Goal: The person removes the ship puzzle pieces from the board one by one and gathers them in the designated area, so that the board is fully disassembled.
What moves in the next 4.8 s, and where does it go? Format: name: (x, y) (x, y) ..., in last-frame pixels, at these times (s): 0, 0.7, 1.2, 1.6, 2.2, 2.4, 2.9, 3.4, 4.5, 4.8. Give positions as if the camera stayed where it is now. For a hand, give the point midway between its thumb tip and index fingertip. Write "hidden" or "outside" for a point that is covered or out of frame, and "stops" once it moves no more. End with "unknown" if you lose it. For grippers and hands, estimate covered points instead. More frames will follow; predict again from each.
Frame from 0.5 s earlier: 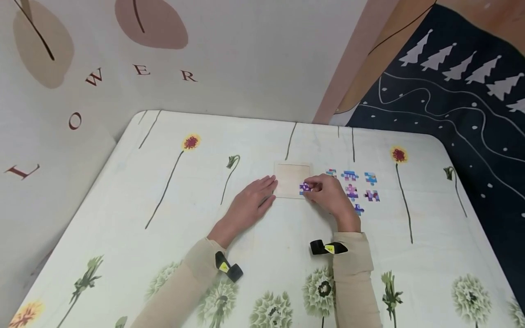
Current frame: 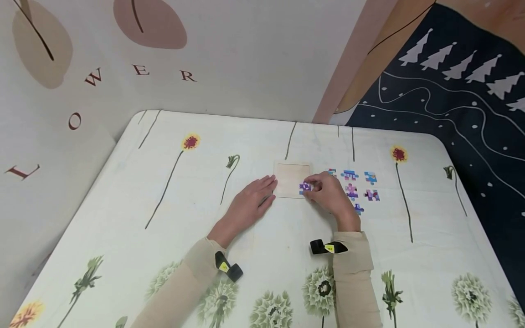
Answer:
purple and blue puzzle piece: (304, 189) (305, 189) (305, 189) (308, 188) (361, 200) (375, 210) stops
right hand: (298, 188) (299, 185) (300, 185) (304, 183) (359, 196) (373, 204) stops

